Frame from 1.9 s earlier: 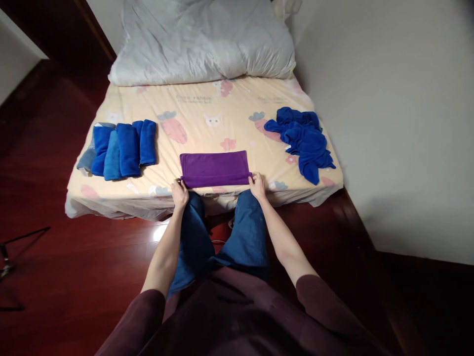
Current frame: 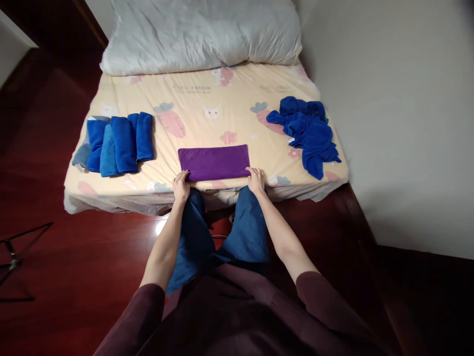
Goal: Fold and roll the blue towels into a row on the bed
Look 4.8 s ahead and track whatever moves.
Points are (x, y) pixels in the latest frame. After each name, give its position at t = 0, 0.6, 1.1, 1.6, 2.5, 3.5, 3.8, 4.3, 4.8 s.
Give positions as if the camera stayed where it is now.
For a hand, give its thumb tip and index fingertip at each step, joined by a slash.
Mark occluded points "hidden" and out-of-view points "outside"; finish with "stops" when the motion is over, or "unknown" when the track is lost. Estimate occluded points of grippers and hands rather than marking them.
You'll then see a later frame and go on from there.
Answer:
left hand: (185, 184)/(191, 171) (184, 181)/(184, 170) (179, 177)/(180, 172) (181, 178)/(184, 175) (187, 177)/(187, 171) (189, 181)/(194, 170) (186, 185)/(189, 174) (182, 177)/(182, 172) (181, 173)/(180, 170)
right hand: (251, 177)/(244, 169) (251, 174)/(248, 168) (250, 172)/(253, 164) (250, 174)/(252, 165) (250, 173)/(250, 163) (248, 177)/(240, 168) (249, 178)/(244, 169) (247, 172)/(249, 165) (248, 170)/(252, 163)

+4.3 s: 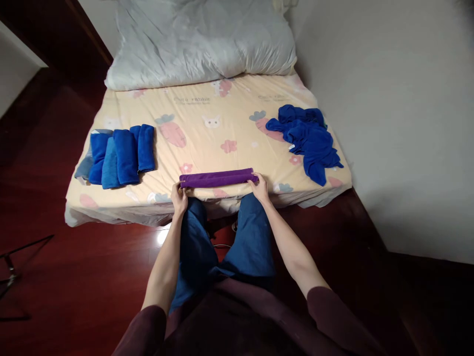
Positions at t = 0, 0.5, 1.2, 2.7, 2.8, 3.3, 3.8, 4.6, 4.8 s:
purple towel: (218, 179) (218, 182) (220, 183) (220, 182) (221, 182) (184, 157) (129, 139) (137, 140) (142, 151)
right hand: (249, 180)/(250, 173) (250, 178)/(253, 170) (250, 177)/(252, 172) (241, 189)/(234, 177) (241, 190)/(234, 177) (192, 184)/(193, 178) (133, 179)/(138, 172) (137, 182)/(148, 160) (150, 187)/(159, 162)

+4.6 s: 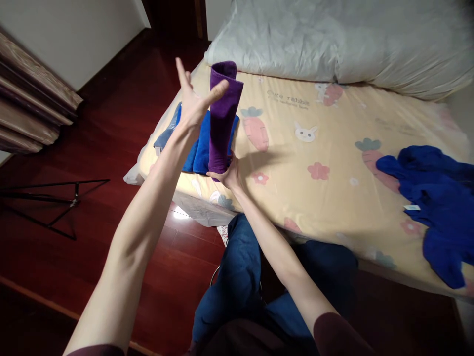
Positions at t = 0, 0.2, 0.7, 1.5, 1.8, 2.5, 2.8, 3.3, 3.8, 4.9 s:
purple towel: (222, 123) (221, 137) stops
long blue towel: (449, 227) (449, 227) (449, 227) (448, 223) (448, 227) (361, 286) (332, 298) (263, 306) (253, 284) (291, 270)
left hand: (219, 79)/(207, 60) (236, 99)/(226, 74) (241, 161)/(242, 153) (315, 220)/(323, 209) (312, 245)/(315, 232) (306, 354)/(306, 336) outside/(261, 347) outside/(291, 350) (289, 332)/(296, 311) (196, 279)/(212, 263)
right hand: (209, 171)/(228, 151) (221, 183)/(241, 159) (320, 245)/(323, 236) (433, 246)/(424, 236) (408, 254)/(398, 240) outside/(323, 355) (366, 350)/(356, 351) outside/(283, 349) (287, 324)/(280, 315) outside/(441, 289)

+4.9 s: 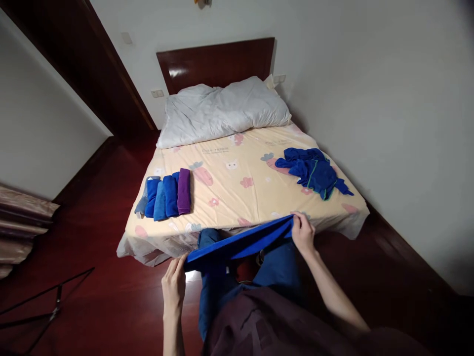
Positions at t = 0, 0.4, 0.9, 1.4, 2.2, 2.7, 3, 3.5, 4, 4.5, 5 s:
long blue towel: (241, 245) (251, 259) (246, 251) (241, 199) (248, 197) (245, 180) (247, 193) (248, 196) (249, 191) stops
left hand: (180, 266)/(188, 255) (162, 282)/(170, 275) (154, 243)/(158, 243) (155, 220)/(160, 216) (185, 179)/(183, 182) (193, 195)/(195, 195) (202, 213)/(202, 213) (200, 226)/(204, 222) (236, 201)/(234, 192) (236, 206)/(232, 197) (206, 215)/(197, 209)
right hand: (295, 216)/(290, 214) (332, 249)/(329, 249) (334, 221)/(331, 222) (334, 198)/(332, 198) unknown

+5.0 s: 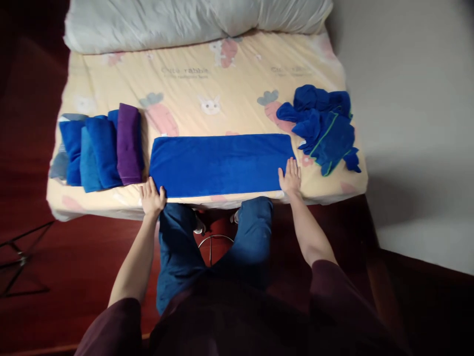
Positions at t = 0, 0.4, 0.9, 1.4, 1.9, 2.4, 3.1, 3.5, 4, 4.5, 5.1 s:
left hand: (163, 188)/(151, 178) (162, 189)/(151, 179) (195, 184)/(192, 169) (224, 164)/(225, 153) (186, 151)/(182, 140) (170, 147)/(168, 136) (169, 146)/(165, 137) (152, 137)/(158, 130) (183, 159)/(173, 146) (177, 151)/(168, 139) (177, 150)/(168, 139)
right hand: (283, 170)/(291, 159) (244, 173)/(251, 162) (221, 179)/(225, 167) (222, 182)/(225, 169) (223, 182)/(224, 169) (222, 182)/(224, 169) (222, 181)/(224, 168) (221, 179)/(224, 166) (221, 178)/(224, 166) (218, 176)/(220, 162) (262, 143)/(266, 133)

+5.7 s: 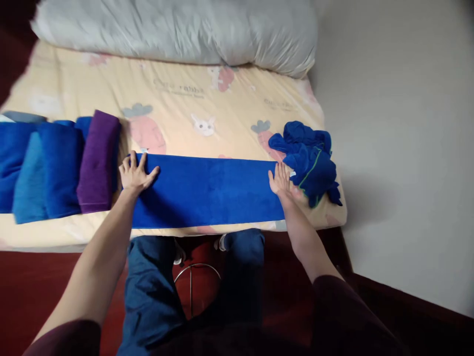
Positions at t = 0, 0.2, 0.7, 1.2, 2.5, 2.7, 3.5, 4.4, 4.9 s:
long blue towel: (210, 192) (210, 192) (210, 192) (210, 192) (210, 192) (210, 192) (213, 189) (219, 188) (237, 205)
left hand: (158, 166)/(144, 153) (158, 183)/(142, 167) (164, 301)/(166, 277) (168, 292)/(168, 271) (193, 187)/(197, 185) (212, 161)/(215, 159) (214, 153)/(214, 151) (215, 139)/(216, 138) (165, 110)/(159, 113)
right hand: (272, 173)/(279, 164) (285, 200)/(292, 191) (245, 285)/(255, 265) (231, 275)/(239, 255) (217, 220)/(216, 221) (219, 222)/(217, 220) (216, 227)/(214, 225) (226, 234)/(221, 240) (316, 232)/(312, 212)

